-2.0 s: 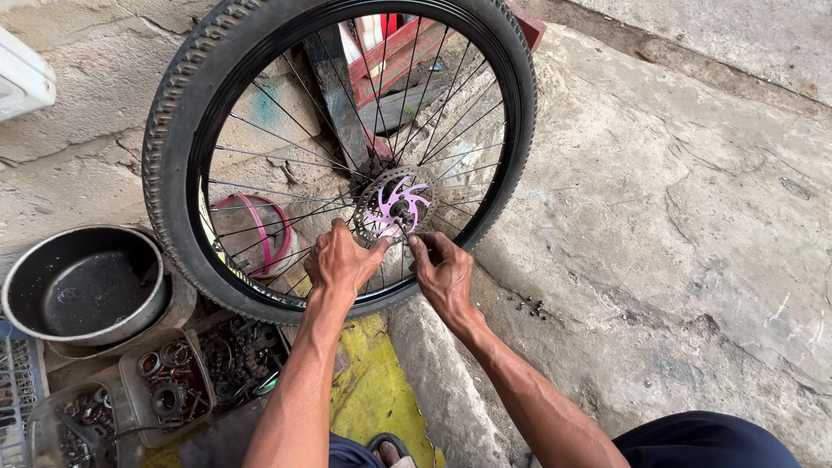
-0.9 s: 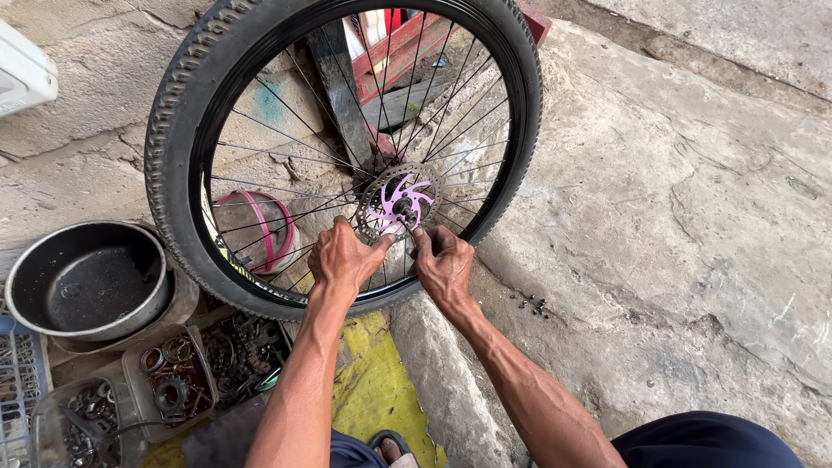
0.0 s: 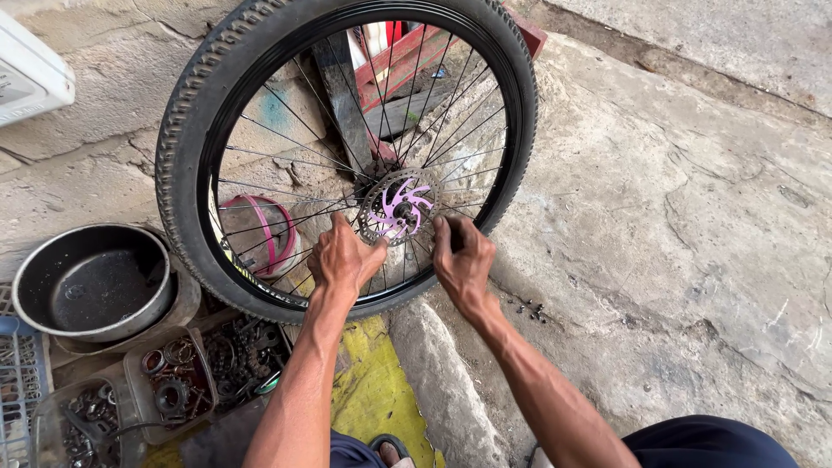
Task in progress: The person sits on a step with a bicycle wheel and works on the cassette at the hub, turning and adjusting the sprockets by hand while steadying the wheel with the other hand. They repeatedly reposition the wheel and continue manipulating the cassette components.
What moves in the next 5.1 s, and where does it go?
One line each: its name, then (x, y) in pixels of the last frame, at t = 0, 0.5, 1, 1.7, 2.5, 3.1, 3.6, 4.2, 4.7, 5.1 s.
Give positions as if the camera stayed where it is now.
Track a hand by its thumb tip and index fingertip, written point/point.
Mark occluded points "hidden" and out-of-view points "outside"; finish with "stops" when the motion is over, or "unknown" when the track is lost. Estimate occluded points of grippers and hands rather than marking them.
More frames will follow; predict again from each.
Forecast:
left hand: (385, 238)/(350, 228) (395, 219)/(374, 211) (408, 224)/(406, 222) (410, 214)/(420, 224) (401, 213)/(410, 229) (405, 216)/(416, 227) (404, 218)/(414, 230) (404, 219)/(413, 225) (414, 220)/(415, 227) (406, 211)/(404, 206)
right hand: (436, 212)/(436, 225) (432, 204)/(434, 213) (427, 206)/(424, 218) (426, 210)/(431, 207) (425, 226)/(435, 225) (425, 227)/(429, 223) (424, 228)/(425, 223) (426, 228)/(424, 219) (425, 234)/(428, 226) (426, 205)/(431, 197)

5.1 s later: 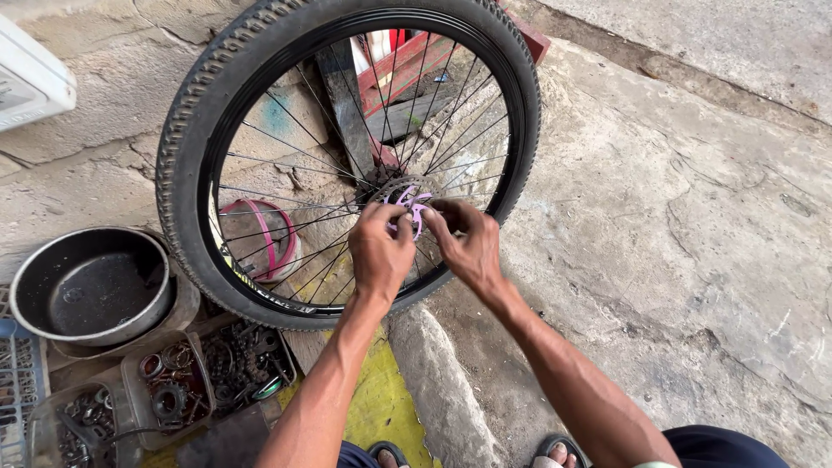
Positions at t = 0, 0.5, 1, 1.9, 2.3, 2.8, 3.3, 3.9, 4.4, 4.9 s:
left hand: (407, 217)/(405, 212) (409, 232)/(398, 225) (417, 227)/(404, 221) (415, 221)/(413, 226) (415, 223)/(414, 230) (414, 228)/(413, 226) (422, 224)/(415, 222) (427, 230)/(420, 239) (279, 86)/(211, 62) (252, 81)/(197, 61)
right hand: (427, 211)/(432, 203) (437, 192)/(431, 207) (433, 191)/(428, 205) (420, 186)/(429, 204) (416, 190)/(423, 204) (415, 193)/(424, 204) (433, 211)/(416, 197) (439, 211)/(426, 202) (438, 209)/(421, 204) (436, 210)/(422, 209)

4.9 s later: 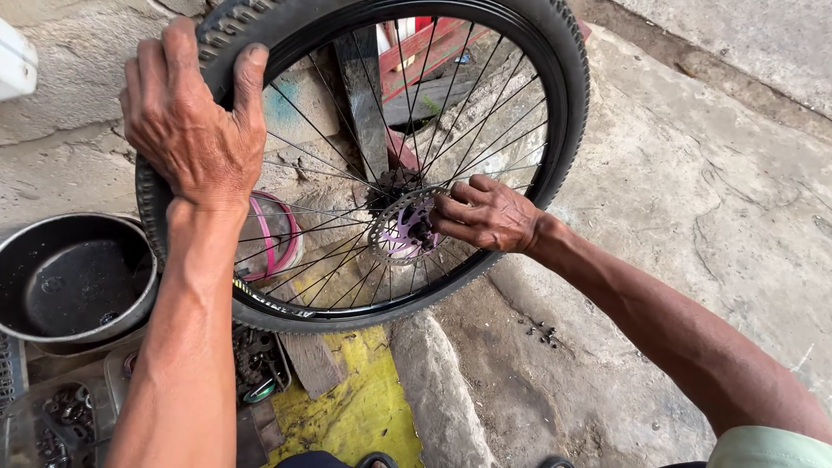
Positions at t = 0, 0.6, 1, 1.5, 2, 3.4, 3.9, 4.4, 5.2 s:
bicycle wheel with purple disc rotor: (370, 151) (374, 146) (374, 150) (373, 150) (374, 149) (376, 148) (376, 149) (376, 149) (354, 155)
left hand: (256, 63)/(192, 34) (259, 67)/(195, 31) (269, 58)/(204, 24) (270, 56)/(205, 18) (276, 57)/(206, 7) (271, 60)/(204, 9) (269, 55)/(204, 10) (269, 50)/(201, 15) (239, 74)/(181, 28)
right hand: (452, 214)/(437, 214) (445, 229)/(442, 218) (462, 215)/(454, 223) (444, 240)/(444, 240) (436, 258)/(425, 248) (449, 257)/(430, 240) (438, 251)/(434, 239) (436, 255)/(435, 253) (418, 254)/(420, 245)

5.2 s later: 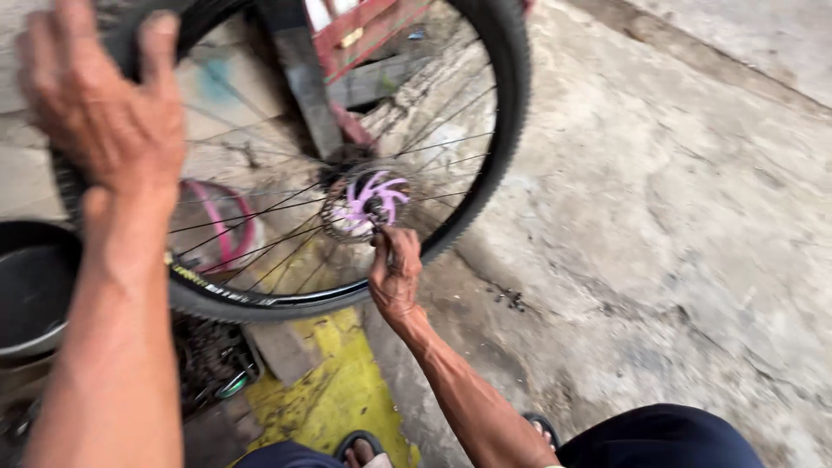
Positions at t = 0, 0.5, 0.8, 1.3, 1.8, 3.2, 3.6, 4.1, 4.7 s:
small hex key: (377, 229) hidden hidden hidden (441, 211) (421, 217) (417, 226) (413, 221) (386, 220)
left hand: (162, 53)/(88, 4) (204, 101)/(134, 67) (410, 210)/(404, 200) (478, 270)/(464, 264) (435, 213)/(444, 217) (404, 212)/(406, 211) (407, 217)/(407, 221) (411, 225)/(415, 225) (379, 228)/(384, 216)
right hand: (380, 232)/(381, 222) (517, 274)/(529, 275) (512, 277)/(521, 279) (516, 251)/(519, 259) (448, 210)/(447, 212) (434, 221)/(432, 217) (431, 231)/(428, 226) (427, 239)/(414, 213) (396, 222)/(385, 203)

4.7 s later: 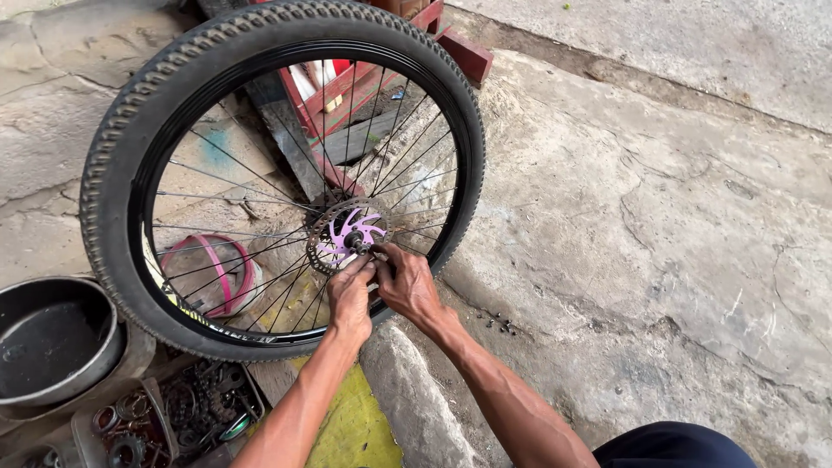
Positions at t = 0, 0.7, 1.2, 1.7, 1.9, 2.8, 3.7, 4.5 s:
right hand: (382, 257)/(371, 241) (376, 255)/(367, 236) (370, 243)/(379, 233) (381, 266)/(398, 270) (384, 263)/(394, 277) (385, 262)/(400, 251) (369, 266)/(388, 265) (391, 245)/(393, 254)

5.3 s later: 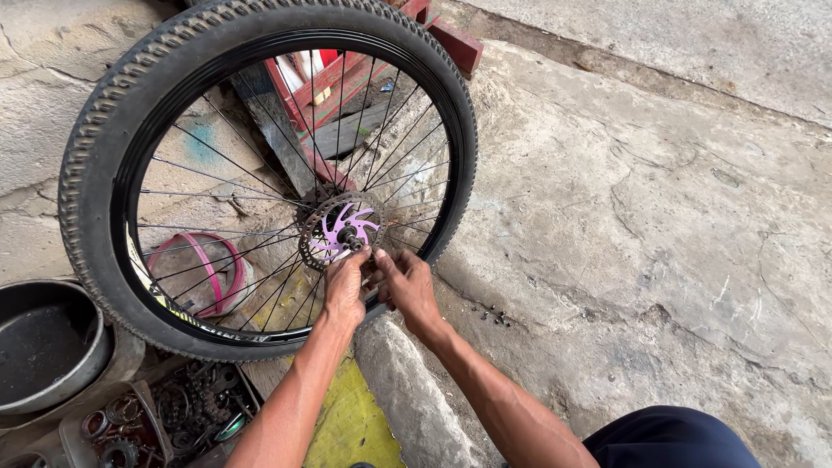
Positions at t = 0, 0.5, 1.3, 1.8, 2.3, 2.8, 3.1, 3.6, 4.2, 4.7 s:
right hand: (373, 246)/(372, 262) (387, 245)/(374, 259) (361, 254)/(374, 254) (371, 244)/(374, 266) (371, 246)/(388, 246) (363, 244)/(364, 260) (354, 250)/(374, 260) (372, 243)/(384, 244) (371, 245)/(363, 262) (366, 256)/(380, 259)

